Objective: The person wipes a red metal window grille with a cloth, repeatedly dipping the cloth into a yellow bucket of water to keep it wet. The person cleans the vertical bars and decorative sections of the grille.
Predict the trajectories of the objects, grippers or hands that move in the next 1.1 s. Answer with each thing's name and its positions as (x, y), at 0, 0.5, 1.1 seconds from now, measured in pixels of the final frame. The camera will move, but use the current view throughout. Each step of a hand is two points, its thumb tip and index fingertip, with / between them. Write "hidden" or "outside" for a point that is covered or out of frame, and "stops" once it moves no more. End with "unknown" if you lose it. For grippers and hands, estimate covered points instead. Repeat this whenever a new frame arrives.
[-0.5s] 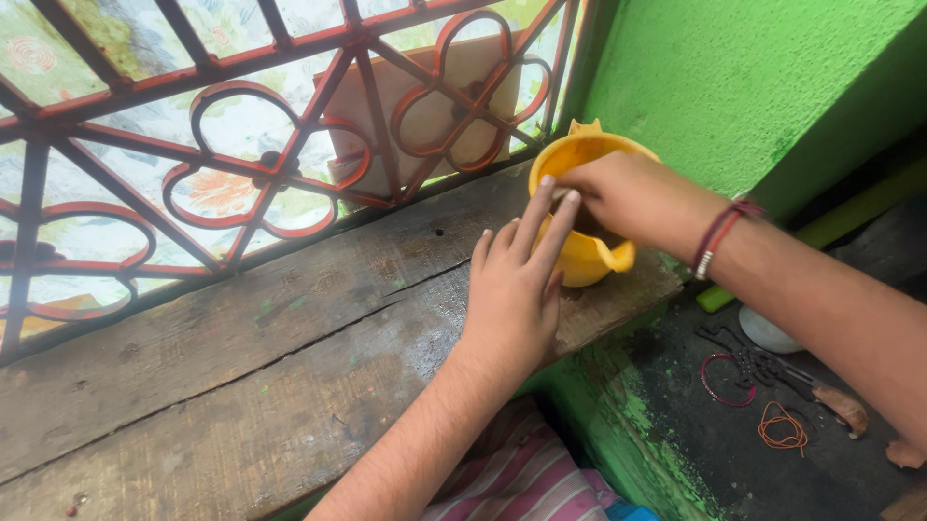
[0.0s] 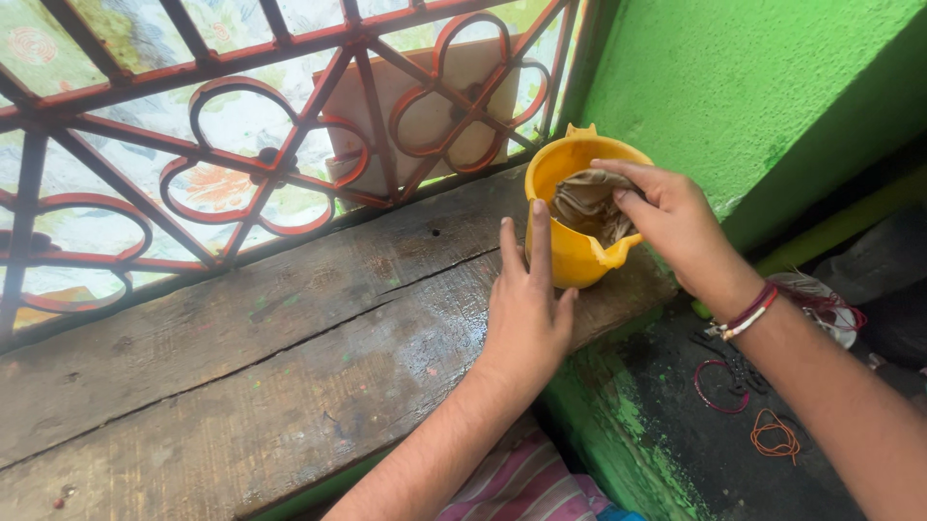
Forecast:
yellow plastic bucket: (587, 207) (525, 218) (357, 277)
wet brownish cloth: (592, 201) (533, 207) (362, 268)
left hand: (568, 299)/(529, 206) (510, 295)/(468, 201) (344, 359)/(287, 266)
right hand: (611, 193)/(590, 162) (553, 204)/(529, 166) (390, 261)/(364, 224)

